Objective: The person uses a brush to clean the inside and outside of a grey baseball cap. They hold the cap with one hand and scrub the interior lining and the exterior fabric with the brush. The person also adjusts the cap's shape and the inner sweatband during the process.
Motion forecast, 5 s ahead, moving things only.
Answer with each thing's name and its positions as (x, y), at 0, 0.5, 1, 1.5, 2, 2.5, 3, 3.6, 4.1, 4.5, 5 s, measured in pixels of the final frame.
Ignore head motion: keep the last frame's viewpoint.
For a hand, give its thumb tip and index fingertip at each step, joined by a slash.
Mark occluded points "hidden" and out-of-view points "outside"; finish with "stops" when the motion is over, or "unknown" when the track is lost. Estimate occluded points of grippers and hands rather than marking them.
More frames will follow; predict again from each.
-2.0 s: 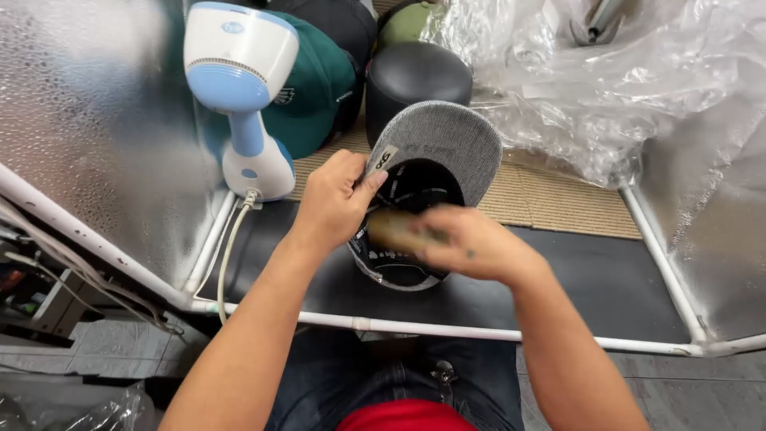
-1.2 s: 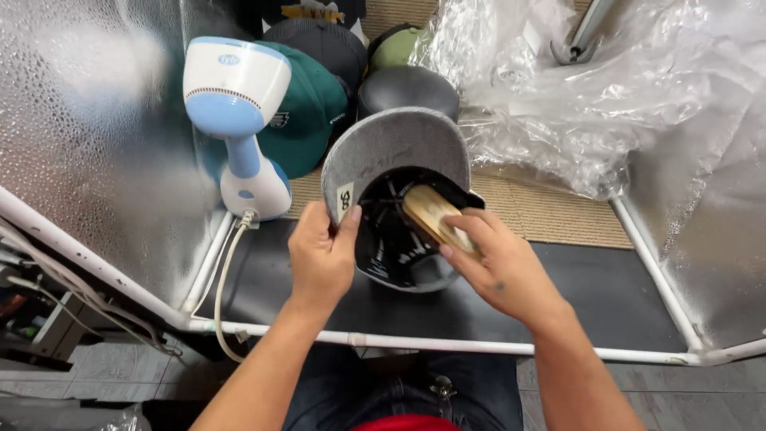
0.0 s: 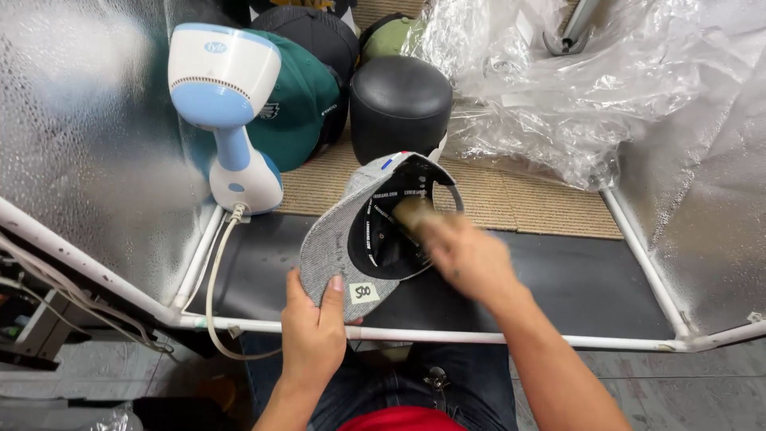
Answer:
grey baseball cap: (377, 236) (371, 243) (373, 248) (371, 247) (371, 251) (369, 256) (372, 253) (370, 250) (375, 256) (367, 239) (386, 245)
wooden scrub brush: (421, 224) (397, 232) (438, 233) (411, 289) (415, 230) (431, 231) (385, 267) (409, 287) (430, 219) (411, 247) (441, 219)
left hand: (337, 279)/(331, 268) (327, 287)/(318, 274) (327, 293)/(315, 274) (321, 288)/(307, 271) (322, 290)/(310, 271) (318, 293)/(309, 273) (317, 293)/(308, 276) (317, 289)/(310, 285) (325, 294)/(318, 291) (322, 289)/(309, 272) (338, 251)/(338, 238)
right hand: (430, 245)/(422, 222) (407, 263)/(397, 246) (442, 261)/(432, 239) (432, 320)/(415, 299) (429, 263)/(417, 242) (435, 260)/(424, 240) (405, 297)/(387, 276) (428, 317)/(412, 296) (432, 250)/(427, 224) (426, 279)/(418, 255) (443, 237)/(444, 218)

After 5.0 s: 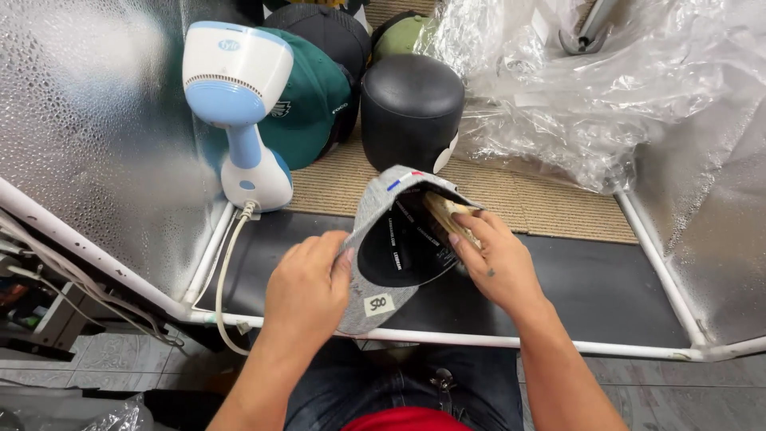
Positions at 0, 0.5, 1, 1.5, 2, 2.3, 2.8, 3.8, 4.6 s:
grey baseball cap: (395, 245) (416, 219) (415, 224) (421, 226) (421, 232) (426, 240) (428, 240) stops
wooden scrub brush: (451, 220) (400, 222) (424, 244) (399, 252) (423, 250) (462, 235) (459, 244) (465, 222) (459, 232)
left hand: (347, 251)/(347, 238) (382, 276)/(370, 284) (389, 282)/(374, 290) (393, 286)/(380, 287) (390, 285)/(376, 293) (389, 289)/(375, 293) (391, 289)/(376, 290) stops
right hand: (452, 238)/(454, 219) (423, 243)/(417, 216) (430, 264)/(421, 241) (416, 256)/(400, 230) (445, 263)/(435, 234) (465, 264)/(452, 237) (461, 267)/(445, 240) (462, 245)/(464, 230) (461, 249)/(469, 250)

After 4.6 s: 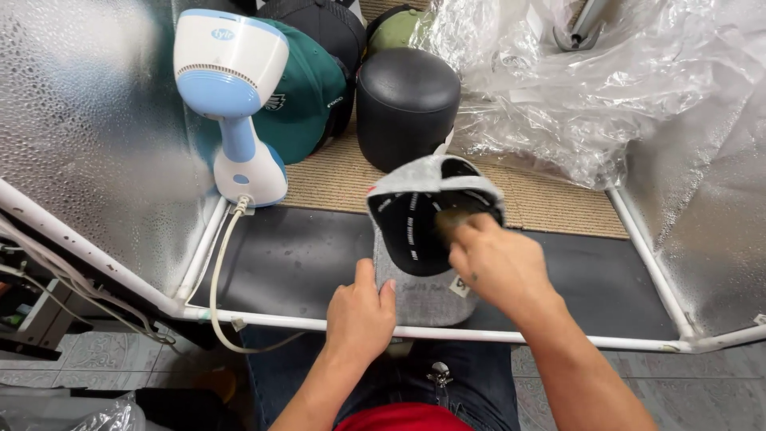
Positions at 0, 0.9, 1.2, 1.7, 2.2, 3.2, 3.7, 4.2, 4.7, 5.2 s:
grey baseball cap: (429, 237) (430, 238) (419, 236) (429, 236) (424, 228) (413, 224) (415, 225) (398, 220) stops
wooden scrub brush: (455, 227) (456, 218) (409, 224) (435, 214) (447, 201) (413, 222) (461, 203) (448, 211) (411, 237) (437, 224)
left hand: (389, 284)/(373, 281) (389, 284)/(375, 285) (387, 283)/(371, 282) (389, 272)/(382, 267) (372, 252)/(367, 238) (356, 260)/(349, 253) (349, 252)/(340, 243) (331, 258)/(317, 281) (321, 248)/(323, 241) (316, 234)/(306, 207)
right hand: (457, 245)/(464, 245) (458, 239)/(449, 212) (427, 253)/(433, 234) (447, 237)/(451, 220) (449, 228)/(459, 209) (426, 247)/(427, 225) (465, 223)/(469, 205) (454, 236)/(462, 223) (421, 262)/(421, 238) (445, 255)/(454, 236)

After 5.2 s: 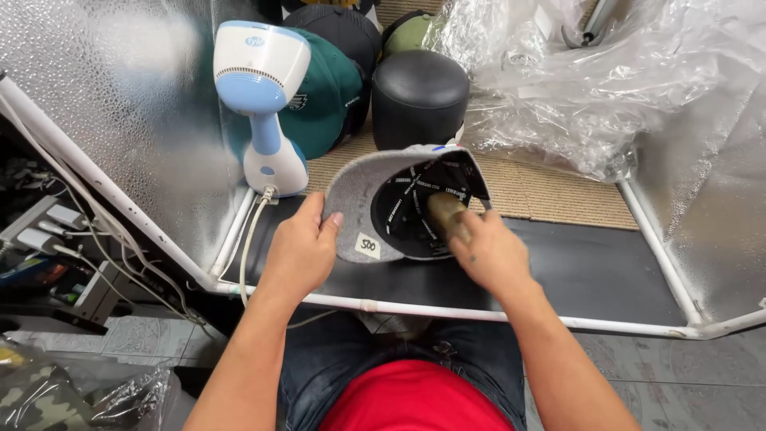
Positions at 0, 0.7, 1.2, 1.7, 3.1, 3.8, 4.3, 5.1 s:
grey baseball cap: (405, 204) (412, 205) (407, 195) (399, 196) (407, 198) (424, 191) (437, 187) (430, 186)
wooden scrub brush: (448, 213) (459, 212) (423, 229) (446, 214) (416, 229) (421, 256) (426, 205) (405, 239)
left hand: (334, 215)/(326, 193) (366, 237)/(365, 229) (358, 218)/(352, 216) (345, 216)/(340, 211) (349, 212)/(342, 202) (367, 171)/(359, 173) (385, 168)/(382, 168) (385, 169)/(378, 171)
right hand: (455, 242)/(464, 224) (461, 228)/(469, 219) (429, 261)/(434, 244) (450, 240)/(459, 224) (427, 252)/(433, 236) (440, 274)/(430, 252) (447, 237)/(440, 222) (408, 256)/(403, 236)

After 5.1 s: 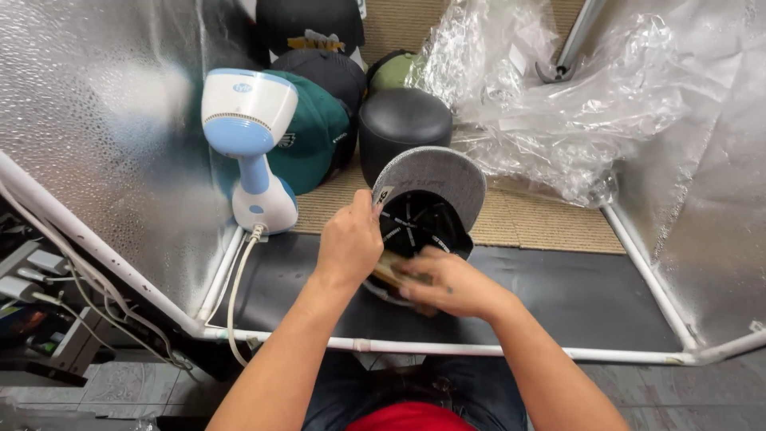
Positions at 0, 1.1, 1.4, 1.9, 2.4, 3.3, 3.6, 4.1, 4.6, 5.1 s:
grey baseball cap: (421, 221) (425, 222) (425, 225) (435, 208) (428, 212) (430, 225) stops
wooden scrub brush: (399, 274) (414, 240) (416, 234) (431, 230) (417, 234) (427, 257) (443, 249) (400, 292) (427, 240) (442, 247)
left hand: (376, 207)/(370, 208) (385, 206)/(383, 207) (386, 206)/(386, 205) (393, 196)/(390, 195) (393, 204)/(388, 205) (397, 205)/(395, 202) (396, 205)/(394, 201) (400, 190)/(401, 186) (414, 197)/(413, 189) (410, 199)/(410, 193)
right hand: (403, 293)/(397, 271) (420, 266)/(418, 241) (421, 265)/(419, 238) (443, 262)/(443, 248) (420, 259)/(423, 239) (438, 293)/(438, 266) (451, 283)/(450, 255) (416, 317)/(413, 295) (444, 271)/(435, 247) (451, 279)/(453, 259)

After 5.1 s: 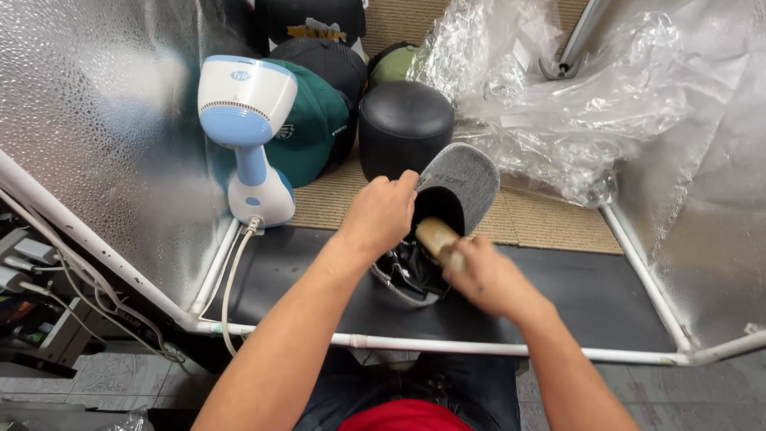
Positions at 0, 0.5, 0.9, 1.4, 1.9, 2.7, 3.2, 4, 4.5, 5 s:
grey baseball cap: (433, 220) (436, 216) (435, 219) (427, 212) (430, 214) (390, 232) (403, 238) (411, 248) (412, 251) (406, 233)
wooden scrub brush: (439, 242) (400, 275) (421, 292) (412, 263) (400, 232) (443, 221) (387, 252) (421, 228) (451, 213) (443, 204)
left hand: (408, 193)/(409, 186) (403, 191)/(402, 184) (405, 192)/(405, 185) (385, 196)/(382, 183) (387, 204)/(383, 195) (328, 235)/(323, 221) (362, 274)/(357, 257) (365, 282)/(369, 267) (365, 283)/(369, 266) (366, 265)/(360, 247)
right hand: (448, 275)/(450, 254) (415, 301)/(409, 279) (440, 319)/(435, 297) (426, 277)/(423, 263) (403, 256)/(404, 236) (452, 243)/(455, 222) (394, 272)/(384, 241) (430, 250)/(429, 240) (464, 223)/(462, 214) (446, 235)/(449, 206)

